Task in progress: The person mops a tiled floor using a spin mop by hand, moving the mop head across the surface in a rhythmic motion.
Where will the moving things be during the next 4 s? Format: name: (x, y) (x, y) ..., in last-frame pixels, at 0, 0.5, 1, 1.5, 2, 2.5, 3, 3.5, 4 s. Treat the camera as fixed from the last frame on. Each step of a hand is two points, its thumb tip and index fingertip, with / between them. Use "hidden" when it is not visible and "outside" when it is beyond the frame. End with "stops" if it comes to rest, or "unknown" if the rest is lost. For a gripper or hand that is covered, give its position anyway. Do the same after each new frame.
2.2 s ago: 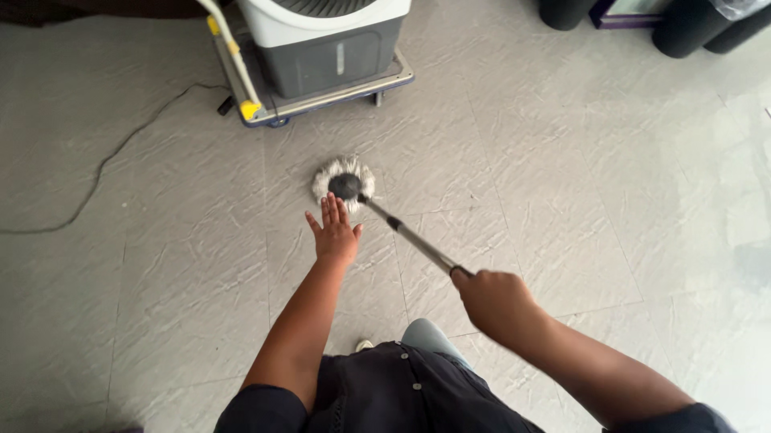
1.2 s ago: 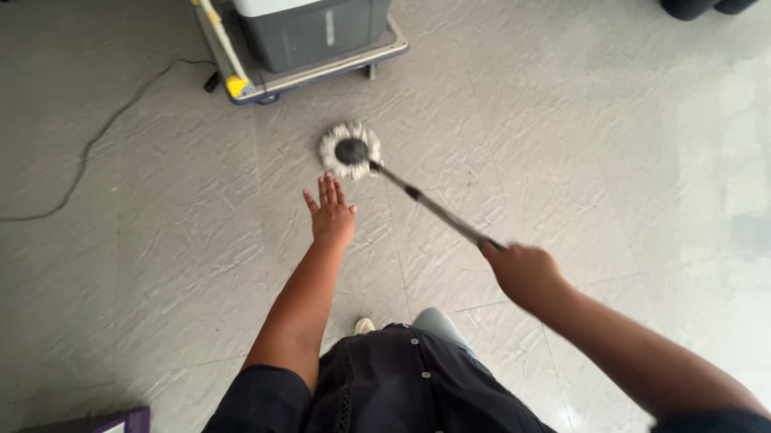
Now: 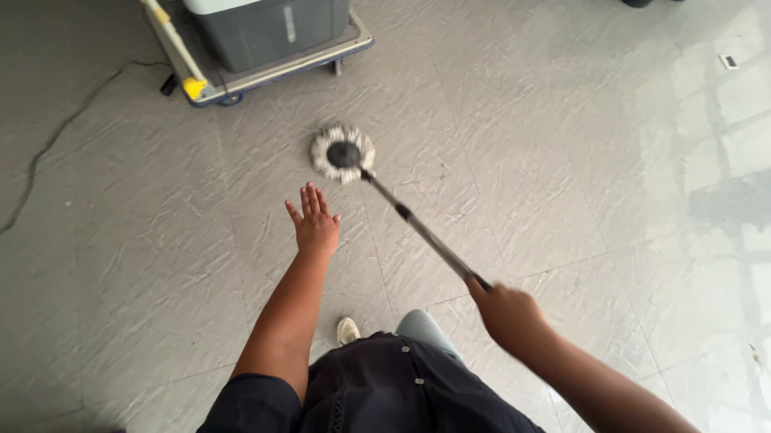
spin mop with metal handle: (402, 210) (384, 187) (391, 185) (471, 279) (404, 207) (507, 329) (417, 228) (470, 304) (527, 368)
left hand: (337, 215)/(318, 189) (336, 218)/(315, 191) (349, 234)/(326, 207) (415, 255)/(395, 227) (372, 282)/(347, 256) (411, 287)/(389, 260) (383, 296)/(357, 272) (418, 307)/(395, 280) (429, 321)/(406, 293)
right hand: (488, 306)/(473, 272) (434, 255)/(432, 249) (433, 258)/(431, 247) (556, 381)/(545, 346) (441, 263)/(439, 258) (620, 431)/(601, 388) (466, 291)/(465, 274) (570, 394)/(559, 359) outside/(673, 418)

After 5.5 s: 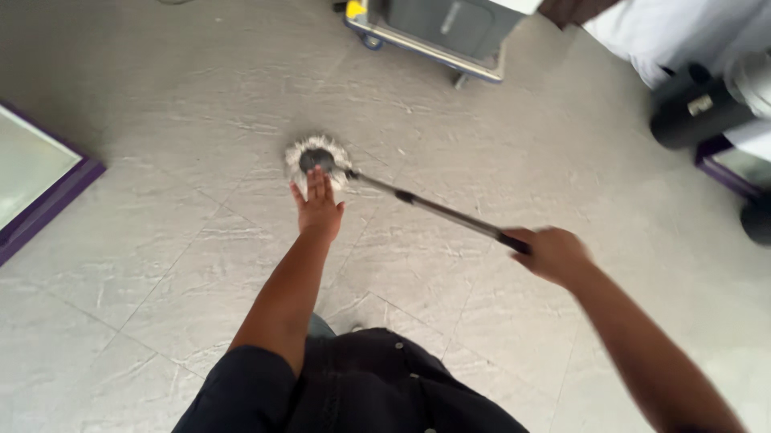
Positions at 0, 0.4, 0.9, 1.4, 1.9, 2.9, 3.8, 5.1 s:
spin mop with metal handle: (405, 196) (299, 123) (335, 178) (269, 122) (283, 118) (341, 140) (400, 174) (391, 122)
left hand: (343, 203)/(325, 174) (270, 195)/(243, 171) (282, 149)/(256, 121) (226, 149)/(195, 125) (235, 179)/(200, 160) (307, 216)/(272, 204) (344, 230)/(311, 218) (390, 211)/(358, 208)
right hand: (512, 256)/(504, 231) (355, 189)/(354, 168) (461, 241)/(446, 212) (369, 163)/(365, 147) (371, 164)/(361, 151) (411, 184)/(400, 169) (467, 198)/(460, 189) (453, 144)/(443, 135)

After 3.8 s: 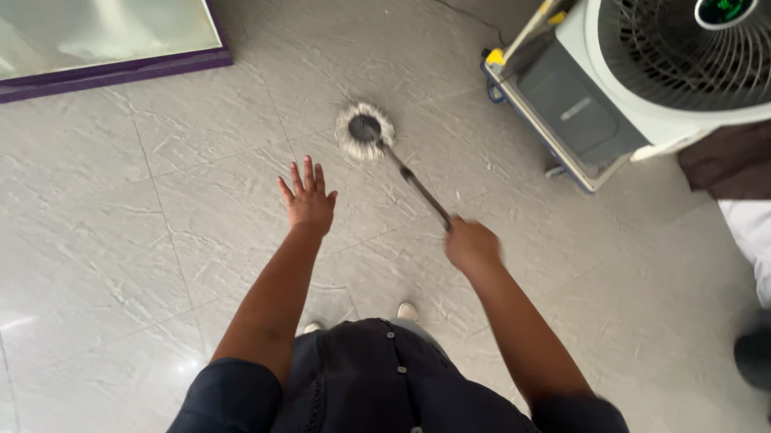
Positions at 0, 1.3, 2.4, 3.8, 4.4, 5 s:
spin mop with metal handle: (406, 173) (439, 139) (460, 154) (441, 145) (543, 234) (439, 141)
left hand: (335, 193)/(316, 165) (386, 208)/(360, 186) (406, 200)/(382, 178) (402, 200)/(376, 179) (444, 198)/(427, 172) (382, 205)/(355, 185)
right hand: (450, 232)/(451, 224) (482, 193)/(479, 181) (508, 208)/(504, 196) (487, 202)/(481, 190) (646, 324)/(633, 299) (479, 193)/(472, 184)

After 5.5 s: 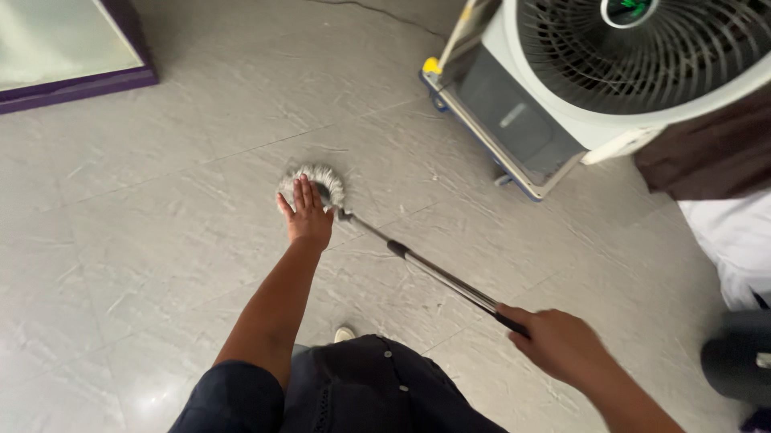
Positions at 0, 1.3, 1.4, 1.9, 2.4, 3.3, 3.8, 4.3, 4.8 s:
spin mop with metal handle: (398, 249) (394, 241) (381, 229) (236, 135) (248, 225) (124, 126) (167, 205) (38, 151) (30, 214)
left hand: (332, 209)/(309, 183) (328, 216)/(305, 189) (325, 217)/(299, 191) (187, 250)/(140, 235) (175, 223)/(136, 201) (43, 231)/outside (83, 189)/(38, 168) outside outside
right hand: (508, 332)/(497, 306) (520, 308)/(504, 283) (501, 286)/(487, 263) (292, 177)/(291, 168) (357, 299)/(349, 269) (198, 173)/(199, 159) (278, 268)/(277, 241) (124, 199)/(132, 192) (111, 308)/(116, 278)

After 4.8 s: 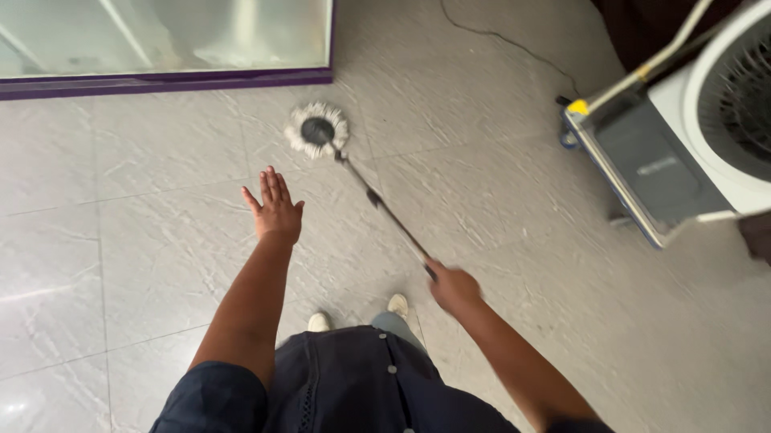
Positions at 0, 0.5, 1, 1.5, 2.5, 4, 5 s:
spin mop with metal handle: (375, 197) (370, 242) (322, 211) (349, 360) (231, 227) (184, 258) (36, 177)
left hand: (301, 201)/(278, 173) (309, 200)/(288, 173) (287, 260)/(260, 233) (277, 281)/(249, 251) (99, 248)/(64, 219) (109, 196)/(71, 170) outside
right hand: (430, 283)/(428, 260) (445, 333)/(441, 309) (365, 286)/(364, 267) outside (289, 322)/(297, 296) (271, 373)/(281, 341) (93, 260)/(99, 238)

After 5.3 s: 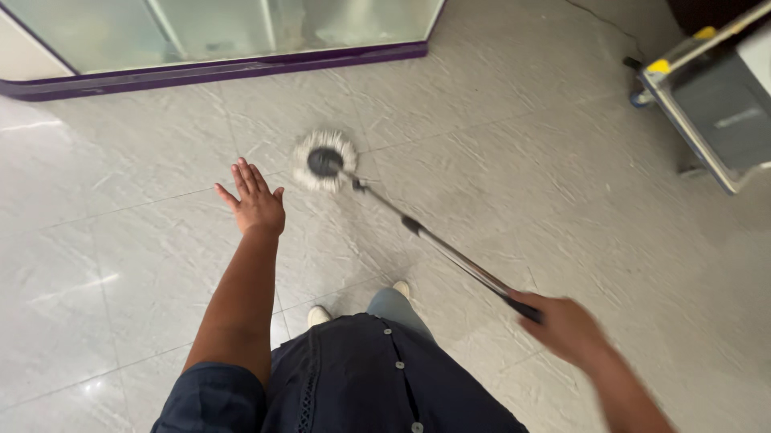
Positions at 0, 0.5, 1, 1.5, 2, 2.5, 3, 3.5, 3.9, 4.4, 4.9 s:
spin mop with metal handle: (412, 225) (368, 202) (337, 198) (403, 373) (256, 219) (273, 254) (224, 333) (239, 171) (300, 252) (311, 303) (292, 225)
left hand: (279, 188)/(251, 166) (279, 195)/(245, 172) (266, 249)/(236, 227) (267, 279)/(242, 256) (178, 272)/(146, 248) (147, 251)/(114, 225) (213, 232)/(189, 202) (158, 255)/(123, 233) (202, 262)/(166, 240) (229, 256)/(196, 233) (197, 285)/(161, 266)
right hand: (520, 322)/(512, 298) (447, 280)/(443, 260) (391, 271)/(388, 252) outside (318, 276)/(318, 267) (338, 352)/(340, 325) outside/(316, 428) (291, 237)/(290, 226) (373, 343)/(366, 312) (399, 397)/(394, 373) (351, 297)/(344, 279)

